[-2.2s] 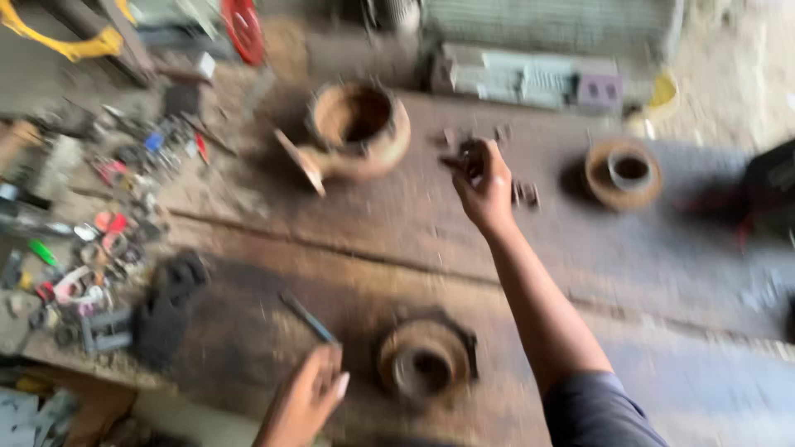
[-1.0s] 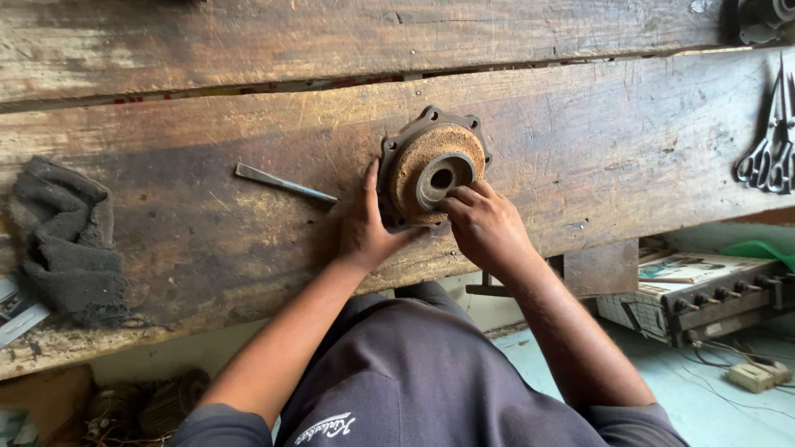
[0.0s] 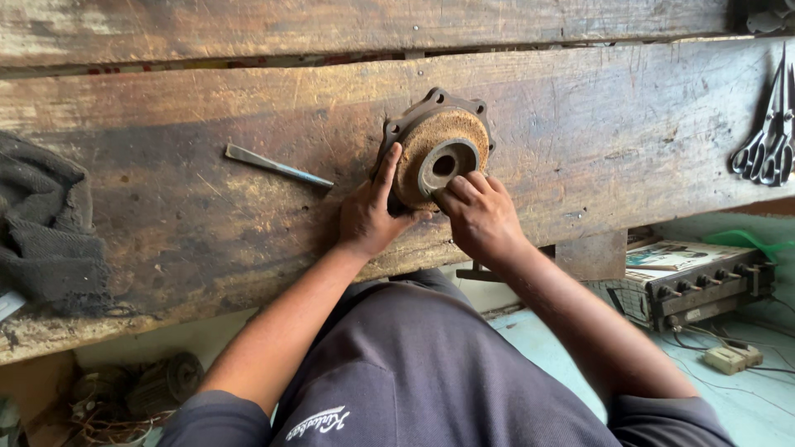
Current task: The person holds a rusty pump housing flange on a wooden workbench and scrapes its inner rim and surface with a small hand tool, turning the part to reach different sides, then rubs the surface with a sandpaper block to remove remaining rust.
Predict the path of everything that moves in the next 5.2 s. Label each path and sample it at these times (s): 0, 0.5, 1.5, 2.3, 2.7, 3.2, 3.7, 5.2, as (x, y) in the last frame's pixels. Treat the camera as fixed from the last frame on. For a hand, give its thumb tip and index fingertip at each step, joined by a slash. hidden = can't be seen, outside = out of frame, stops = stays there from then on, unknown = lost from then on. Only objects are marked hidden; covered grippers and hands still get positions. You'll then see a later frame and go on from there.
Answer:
green-backed sandpaper piece: (435, 192) (430, 191) hidden hidden hidden hidden (416, 174) hidden
left hand: (438, 215)/(396, 134) (435, 213)/(398, 133) (431, 208)/(392, 121) (438, 179)/(364, 132) (438, 189)/(360, 141) (442, 194)/(361, 143) (438, 192)/(363, 140) (445, 190)/(357, 134)
right hand: (450, 211)/(433, 195) (442, 194)/(440, 182) (448, 189)/(445, 170) (420, 185)/(413, 179) (420, 188)/(407, 169) (431, 189)/(416, 178) (409, 176)/(406, 166) (420, 186)/(407, 174)

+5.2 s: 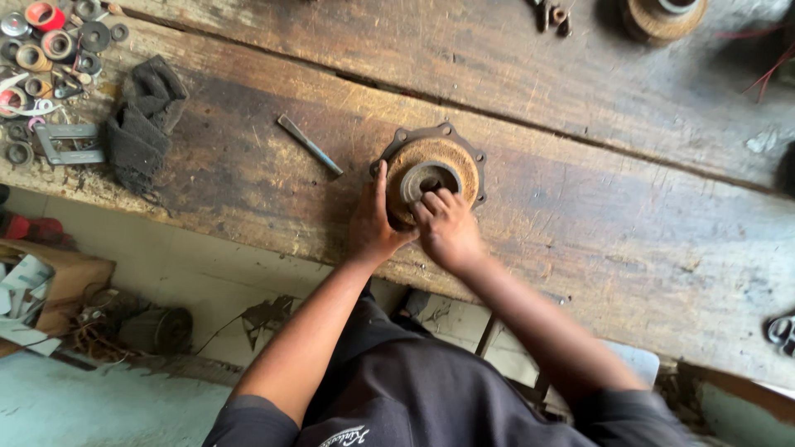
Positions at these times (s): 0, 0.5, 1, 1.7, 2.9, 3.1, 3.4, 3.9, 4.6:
rusty round pump flange: (430, 175) (431, 178) (431, 179) (431, 179) (371, 137) (361, 131) (345, 102) (351, 102) (438, 214)
green-backed sandpaper piece: hidden (429, 190) (433, 205) hidden (276, 158) stops
left hand: (439, 224)/(382, 148) (442, 226)/(383, 147) (407, 215)/(408, 199) (338, 177)/(332, 160) unknown
right hand: (423, 218)/(416, 203) (431, 204)/(426, 193) (430, 212)/(433, 204) (437, 312)/(444, 313) (470, 262)/(475, 260) (459, 248)/(466, 247) (446, 230)/(450, 230) (472, 214)/(484, 210) (455, 355)/(456, 360)

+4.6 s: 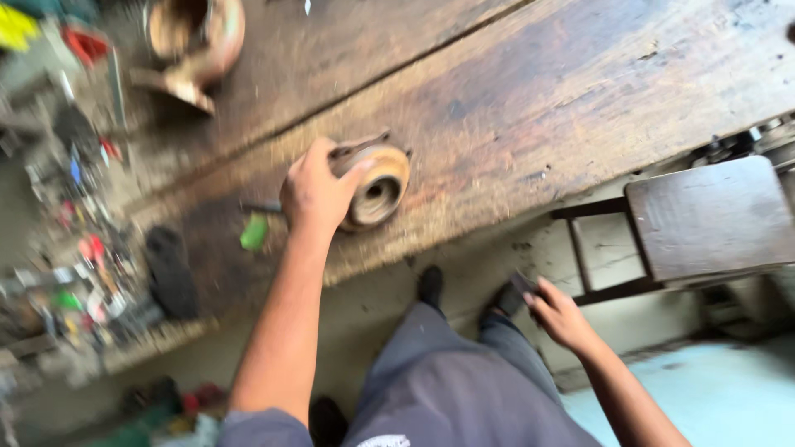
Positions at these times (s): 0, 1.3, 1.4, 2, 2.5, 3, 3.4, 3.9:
dark flat metal scraper: (523, 287) (420, 194) (417, 196) (422, 203) (422, 197) (446, 215) (442, 205) (415, 194)
left hand: (368, 165)/(335, 151) (391, 175)/(386, 156) stops
right hand: (521, 293)/(527, 297) (424, 203)/(433, 198) (422, 204)/(432, 200) (422, 208)/(434, 203) (423, 205)/(436, 201) (441, 206)/(447, 214) (435, 214)/(428, 200) (426, 202)/(427, 203)

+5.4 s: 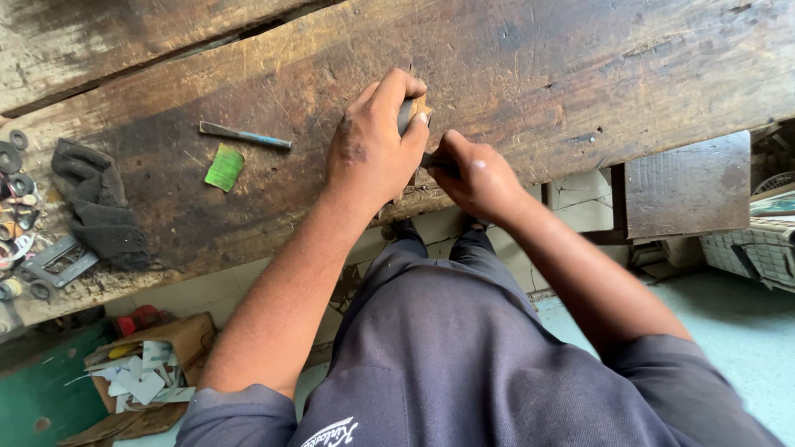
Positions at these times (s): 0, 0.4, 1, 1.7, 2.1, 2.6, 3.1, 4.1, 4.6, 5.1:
right hand: (428, 170)/(441, 159) (440, 159)/(452, 151) (431, 170)/(446, 158) (428, 172)/(441, 156) (431, 154)/(445, 145) (424, 166)/(438, 154) (424, 159)/(440, 147) (429, 171)/(445, 153) (418, 185)/(431, 167) (416, 183)/(427, 167)

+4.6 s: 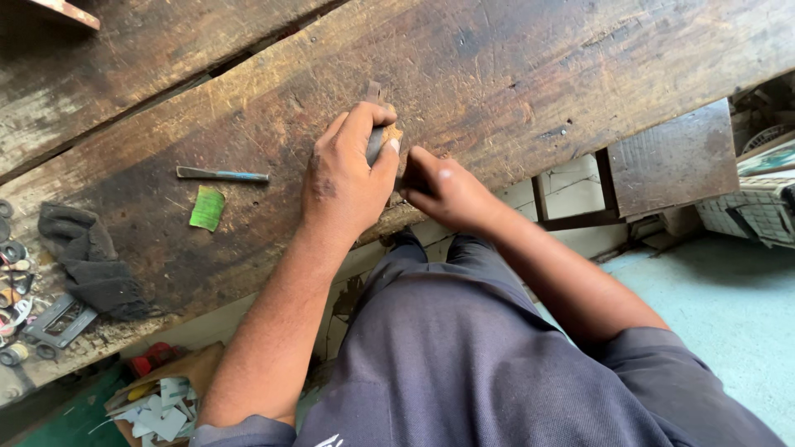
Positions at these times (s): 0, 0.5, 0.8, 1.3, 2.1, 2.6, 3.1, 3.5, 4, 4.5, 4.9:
rusty round pump flange: (383, 149) (380, 150) (379, 151) (377, 154) (376, 151) (377, 152) (364, 141) (342, 170) (367, 173) stops
dark flat metal scraper: (409, 183) (405, 185) (402, 174) (395, 174) (396, 185) (401, 183) (431, 172) (401, 175) (409, 172) (397, 171) (397, 168)
left hand: (391, 140)/(385, 115) (389, 141)/(383, 116) (387, 138)/(382, 113) (380, 141)/(375, 116) (381, 142)/(375, 118) (381, 141)/(376, 116) (360, 138)/(352, 118) (339, 179)/(292, 143) (367, 162)/(348, 128) (367, 153)/(367, 120) (364, 152)/(365, 119)
right hand: (400, 198)/(410, 179) (397, 197)/(406, 180) (409, 178)/(422, 163) (405, 178)/(414, 162) (396, 190)/(409, 171) (400, 192)/(408, 170) (426, 176)/(431, 172) (402, 179)/(412, 171) (411, 181)/(422, 173) (409, 181)/(413, 173) (399, 177)/(412, 171)

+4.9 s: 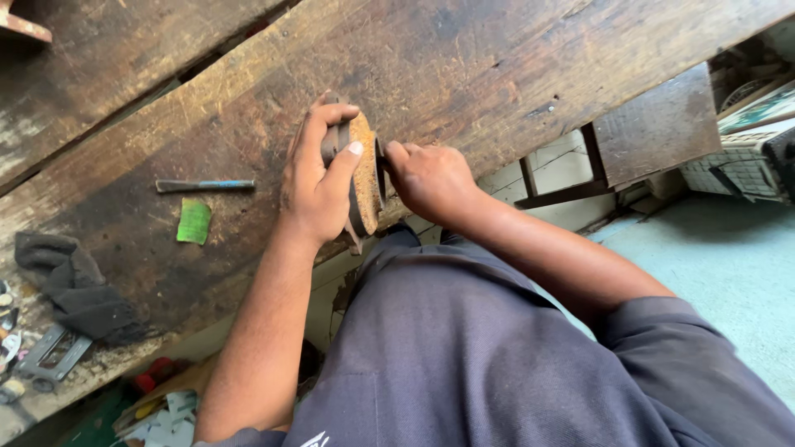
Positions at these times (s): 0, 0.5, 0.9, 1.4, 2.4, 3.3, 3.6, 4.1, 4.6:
dark flat metal scraper: (385, 160) (382, 163) (382, 166) (381, 166) (382, 138) (382, 157) (383, 160) (382, 146) (381, 140)
right hand: (388, 169)/(400, 162) (396, 171)/(403, 165) (385, 169)/(398, 164) (386, 171)/(399, 163) (398, 155)/(388, 140) (391, 161)/(397, 152) stops

